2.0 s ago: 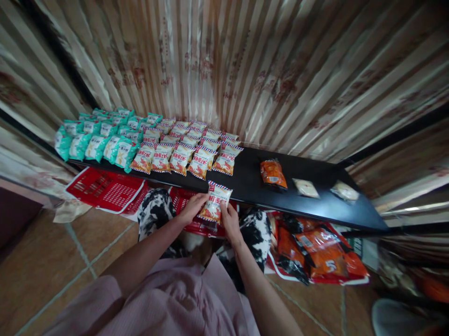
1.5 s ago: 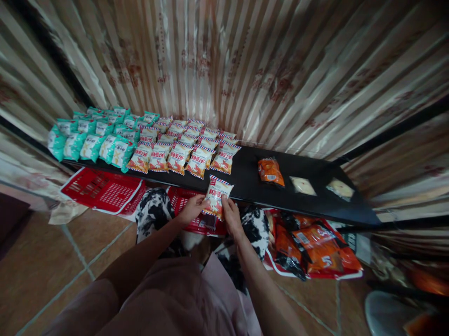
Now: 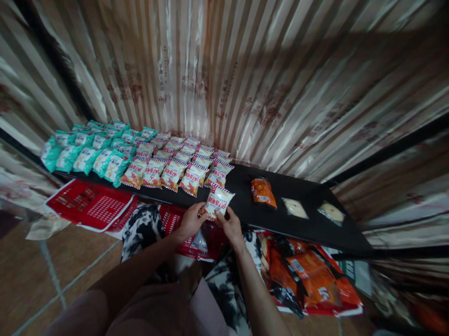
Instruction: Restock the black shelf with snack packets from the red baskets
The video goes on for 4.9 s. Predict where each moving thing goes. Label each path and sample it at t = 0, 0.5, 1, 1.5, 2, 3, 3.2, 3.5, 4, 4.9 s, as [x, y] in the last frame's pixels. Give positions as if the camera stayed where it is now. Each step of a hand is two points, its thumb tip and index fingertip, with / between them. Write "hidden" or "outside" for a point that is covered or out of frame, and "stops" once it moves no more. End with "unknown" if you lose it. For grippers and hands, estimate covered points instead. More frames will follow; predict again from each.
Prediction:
white and orange snack packet with striped edges: [217, 203] [216, 193] [215, 185] [215, 183] [217, 182] [215, 184] stops
left hand: [206, 214]/[206, 204] [202, 211]/[207, 201] [198, 206]/[205, 194] [198, 205]/[206, 196] [210, 200]/[217, 190] [210, 199]/[217, 189] [210, 198]/[217, 188] [210, 198]/[218, 189] [211, 199]/[219, 189] [212, 202]/[220, 191]

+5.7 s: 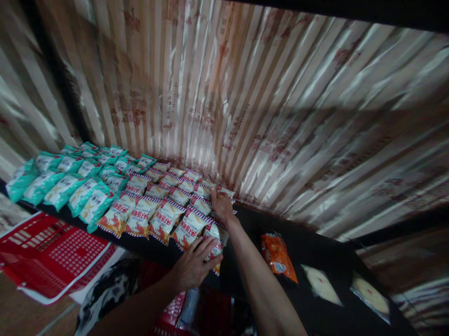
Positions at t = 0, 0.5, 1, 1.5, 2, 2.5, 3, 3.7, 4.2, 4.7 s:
white and orange snack packet with striped edges: [213, 245] [214, 242] [214, 241] [214, 240] [217, 235] stops
left hand: [210, 268]/[223, 256] [210, 268]/[222, 256] [210, 266]/[218, 250] [210, 268]/[217, 249] [208, 267]/[218, 253] [199, 270]/[211, 256] [177, 270]/[187, 256] [174, 264]/[184, 251] [179, 257]/[185, 241] [177, 261]/[185, 245]

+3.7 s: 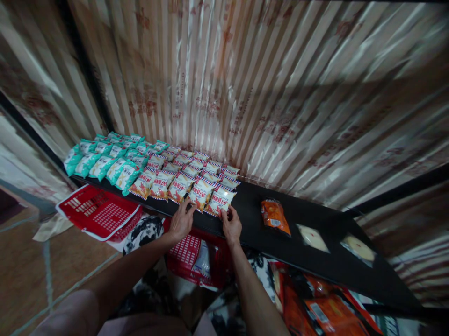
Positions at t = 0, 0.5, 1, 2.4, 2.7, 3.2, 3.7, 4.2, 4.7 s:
left hand: [190, 216]/[197, 207] [193, 212]/[198, 201] [192, 215]/[198, 204] [190, 220]/[195, 208] [190, 220]/[194, 209] [190, 219]/[197, 207] [197, 213]/[207, 204] [201, 211]/[208, 202] [206, 216]/[213, 207]
right hand: [224, 210]/[228, 207] [223, 210]/[228, 207] [221, 210]/[229, 205] [205, 203]/[205, 193] [200, 202]/[202, 191] [201, 202]/[202, 192] [221, 207]/[228, 198] [221, 209]/[229, 202] [235, 206]/[238, 201]

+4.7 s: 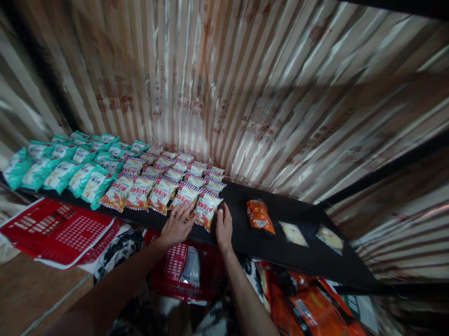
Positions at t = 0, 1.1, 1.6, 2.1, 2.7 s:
left hand: [191, 224]/[199, 213] [195, 223]/[202, 212] [194, 224]/[201, 212] [193, 224]/[201, 213] [184, 248]/[191, 233]
right hand: [221, 211]/[224, 204] [231, 191]/[223, 185] [233, 185]/[227, 182] [234, 187]/[226, 185] [207, 253]/[202, 249]

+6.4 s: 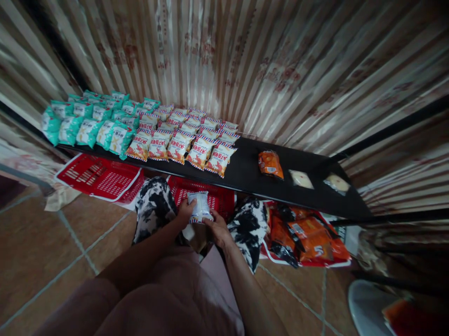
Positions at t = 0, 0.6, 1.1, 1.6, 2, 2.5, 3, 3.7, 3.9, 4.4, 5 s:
white and orange snack packet with striped edges: [199, 206] [204, 212] [206, 213] [209, 208] [208, 208] [206, 207] [206, 208] [204, 210] [204, 210] [208, 207] [215, 194]
left hand: [196, 198]/[197, 201] [200, 203]/[199, 203] [199, 204]/[198, 203] [210, 223]/[211, 206] [204, 223]/[208, 205] [204, 219]/[204, 204] [203, 211]/[205, 202] [204, 213]/[207, 205] [204, 213]/[207, 207] [208, 203]/[209, 196] [212, 184]/[209, 181]
right hand: [204, 218]/[205, 208] [210, 208]/[207, 207] [206, 208]/[204, 209] [209, 204]/[207, 208] [209, 201]/[207, 210] [207, 203]/[205, 210] [210, 207]/[216, 196] [205, 221]/[204, 203] [204, 220]/[203, 204] [210, 210]/[208, 206] [221, 193]/[217, 187]

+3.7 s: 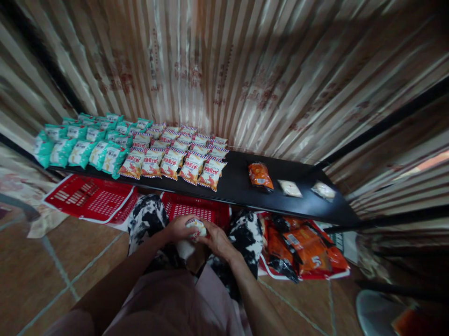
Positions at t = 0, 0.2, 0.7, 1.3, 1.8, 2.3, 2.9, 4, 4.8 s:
white and orange snack packet with striped edges: [196, 228] [196, 227] [199, 224] [205, 211] [205, 205] [214, 198] [224, 186] [216, 176] [216, 176]
left hand: [197, 230]/[200, 221] [197, 230]/[200, 223] [200, 219]/[202, 211] [203, 200]/[201, 197] [204, 190]/[201, 192] [209, 185]/[209, 185] [205, 186]/[209, 180] [209, 183]/[208, 175] [214, 185]/[207, 169]
right hand: [198, 239]/[197, 219] [197, 237]/[196, 220] [202, 227]/[201, 222] [212, 209]/[209, 203] [209, 202]/[207, 198] [217, 197]/[217, 193] [226, 186]/[228, 182] [220, 177]/[221, 173] [219, 178]/[224, 172]

